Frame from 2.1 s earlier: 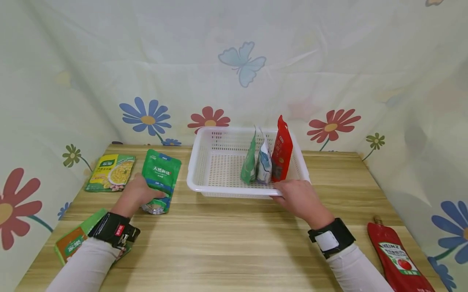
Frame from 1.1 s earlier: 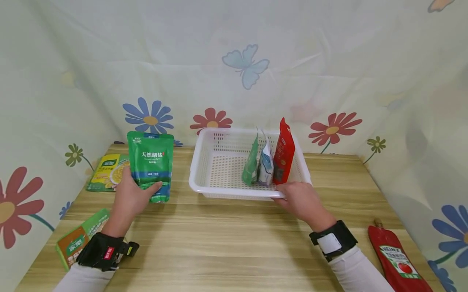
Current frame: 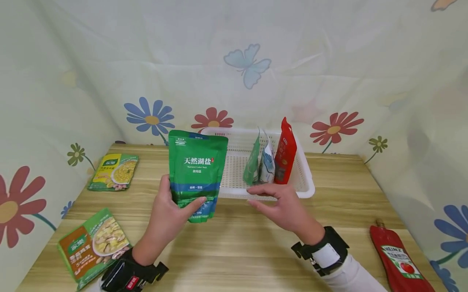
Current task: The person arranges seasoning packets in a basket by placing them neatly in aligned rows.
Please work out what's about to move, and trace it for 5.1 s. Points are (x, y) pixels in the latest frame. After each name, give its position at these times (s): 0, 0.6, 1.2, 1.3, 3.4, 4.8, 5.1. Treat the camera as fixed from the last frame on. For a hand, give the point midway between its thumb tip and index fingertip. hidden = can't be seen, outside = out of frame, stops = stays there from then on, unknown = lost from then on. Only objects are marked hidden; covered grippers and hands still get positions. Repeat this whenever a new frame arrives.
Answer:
green salt pouch with blue stripe: (197, 174) (222, 187) (240, 197) (241, 197) (250, 172) (229, 182) (228, 184)
left hand: (199, 184) (221, 195) (236, 200) (236, 201) (258, 162) (236, 167) (235, 168)
right hand: (252, 196) (241, 193) (237, 192) (239, 191) (237, 184) (274, 195) (276, 196)

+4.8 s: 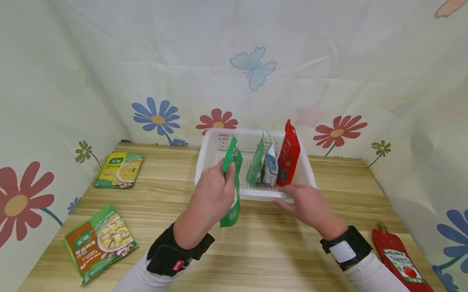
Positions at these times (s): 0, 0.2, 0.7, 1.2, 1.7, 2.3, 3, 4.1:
green salt pouch with blue stripe: (233, 182) (232, 183) (232, 181) (233, 161) (234, 150) (239, 158) (242, 159) (242, 164)
left hand: (240, 167) (240, 168) (240, 167) (242, 143) (243, 128) (246, 135) (249, 140) (251, 148)

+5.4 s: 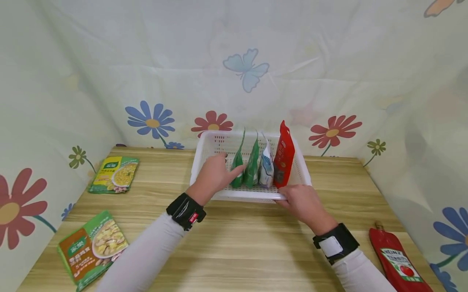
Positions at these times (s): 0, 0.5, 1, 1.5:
left hand: (240, 164) (229, 189) (227, 194) (228, 192)

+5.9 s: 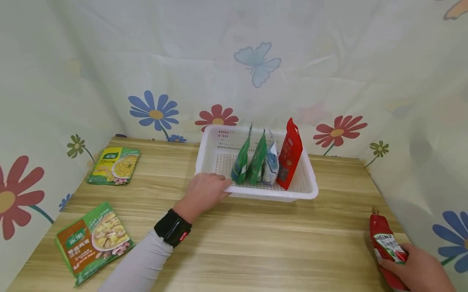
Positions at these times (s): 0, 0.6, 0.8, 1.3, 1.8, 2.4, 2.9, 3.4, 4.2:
red Heinz ketchup pouch: (388, 250) (371, 232) (361, 226) (336, 208) (304, 201) (288, 197) (278, 193) (275, 194) (266, 196)
left hand: (232, 187) (231, 187) (232, 187) (235, 191) (246, 191) (285, 196) (288, 193) (283, 189) (272, 188)
right hand: (388, 256) (367, 235) (358, 227) (332, 209) (301, 203) (287, 198) (282, 199) stops

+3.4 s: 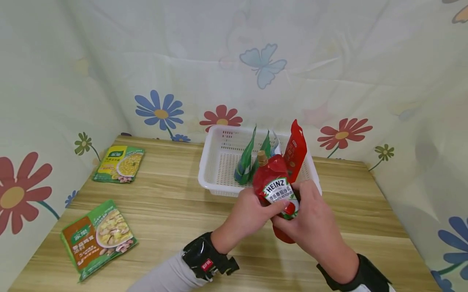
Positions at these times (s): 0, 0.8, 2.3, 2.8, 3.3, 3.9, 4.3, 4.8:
red Heinz ketchup pouch: (279, 195) (270, 198) (282, 182) (282, 180) (273, 179) (268, 176) (260, 180) (258, 181)
left hand: (286, 191) (276, 189) (289, 173) (289, 169) (280, 169) (278, 172) (267, 168) (263, 170)

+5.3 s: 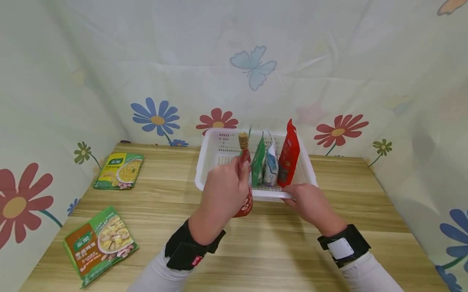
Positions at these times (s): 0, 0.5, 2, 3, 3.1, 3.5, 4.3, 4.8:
red Heinz ketchup pouch: (246, 180) (233, 157) (229, 153) (228, 155) (227, 156) (227, 159) (227, 164) (227, 163)
left hand: (249, 168) (242, 143) (237, 138) (235, 140) (235, 141) (234, 147) (235, 152) (236, 154)

